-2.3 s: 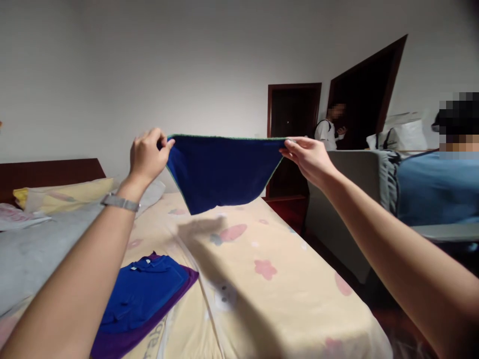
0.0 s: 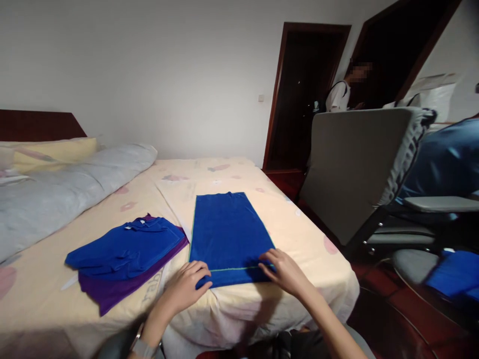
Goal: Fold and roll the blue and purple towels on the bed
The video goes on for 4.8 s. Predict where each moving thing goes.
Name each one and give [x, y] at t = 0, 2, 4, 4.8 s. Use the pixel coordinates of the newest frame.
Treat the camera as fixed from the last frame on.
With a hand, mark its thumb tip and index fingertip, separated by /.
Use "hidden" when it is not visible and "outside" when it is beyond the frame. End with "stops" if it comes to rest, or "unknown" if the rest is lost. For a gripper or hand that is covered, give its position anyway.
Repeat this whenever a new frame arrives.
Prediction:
left hand: [209, 281]/[211, 278] [187, 266]/[186, 262] [194, 253]/[186, 262] [188, 273]/[184, 271]
right hand: [262, 263]/[260, 260] [278, 250]/[277, 255] [273, 244]/[272, 243] [281, 258]/[280, 256]

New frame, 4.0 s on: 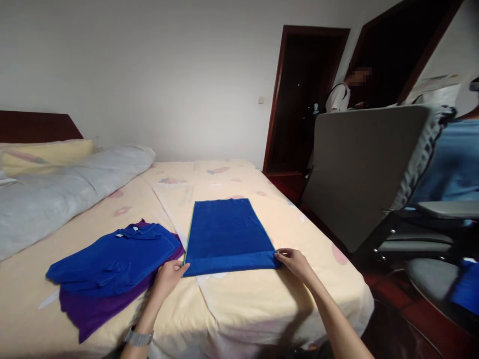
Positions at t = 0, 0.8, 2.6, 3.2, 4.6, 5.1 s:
blue towel with green trim: [227, 234] [229, 250] [230, 239] [230, 251] [229, 239] [230, 252]
left hand: [190, 263]/[181, 274] [183, 288]/[179, 285] [191, 259]/[183, 262] [186, 280]/[185, 279] [192, 257]/[185, 262] [187, 273]/[179, 275]
right hand: [277, 253]/[276, 252] [286, 270]/[285, 267] [277, 248]/[277, 245] [285, 267]/[283, 261] [276, 246]/[275, 244] [281, 258]/[282, 257]

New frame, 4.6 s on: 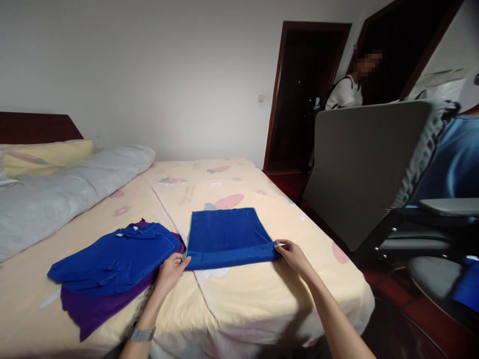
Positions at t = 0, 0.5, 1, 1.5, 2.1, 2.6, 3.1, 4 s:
blue towel with green trim: [228, 238] [229, 251] [230, 251] [229, 240] [229, 240] [230, 240] [229, 239] [225, 233]
left hand: [191, 256]/[184, 262] [186, 272]/[179, 274] [183, 291]/[193, 280] [184, 257]/[184, 258] [189, 257]/[183, 265] [189, 258]/[184, 265] [188, 258]/[185, 257] [189, 245]/[189, 243]
right hand: [275, 245]/[274, 242] [281, 256]/[281, 256] [289, 279]/[273, 261] [279, 241]/[275, 238] [281, 239]/[279, 237] unknown

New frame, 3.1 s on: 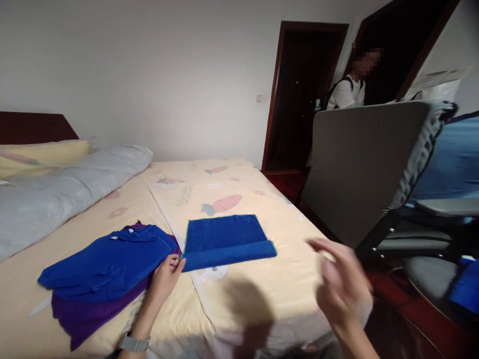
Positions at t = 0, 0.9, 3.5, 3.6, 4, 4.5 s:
blue towel with green trim: [227, 242] [223, 236] [224, 252] [225, 253] [225, 262] [223, 251]
left hand: [185, 262]/[182, 261] [186, 249]/[186, 247] [188, 256]/[177, 267] unknown

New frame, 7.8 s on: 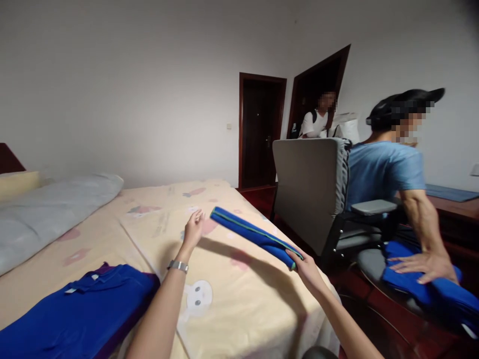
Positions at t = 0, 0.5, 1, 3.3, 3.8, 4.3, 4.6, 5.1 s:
blue towel with green trim: [259, 269] [279, 240] stops
plain blue towel: [79, 314] [79, 314] [79, 314] hidden [237, 358] [210, 286] [195, 163] [206, 259]
left hand: [205, 216]/[207, 216] [117, 320]/[120, 310] [108, 326]/[112, 323] [192, 327]/[205, 319] unknown

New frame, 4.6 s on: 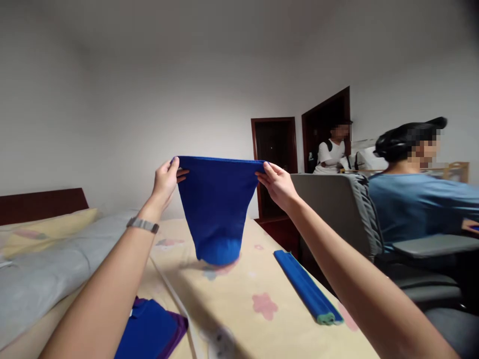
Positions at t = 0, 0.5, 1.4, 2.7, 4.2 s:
plain blue towel: [219, 209] [228, 298] [229, 311] [228, 315] [230, 312]
left hand: [179, 157]/[183, 163] outside/[210, 353] outside outside unknown
right hand: [264, 161]/[262, 164] [269, 326]/[269, 340] [273, 343]/[286, 358] outside [282, 350]/[281, 350]

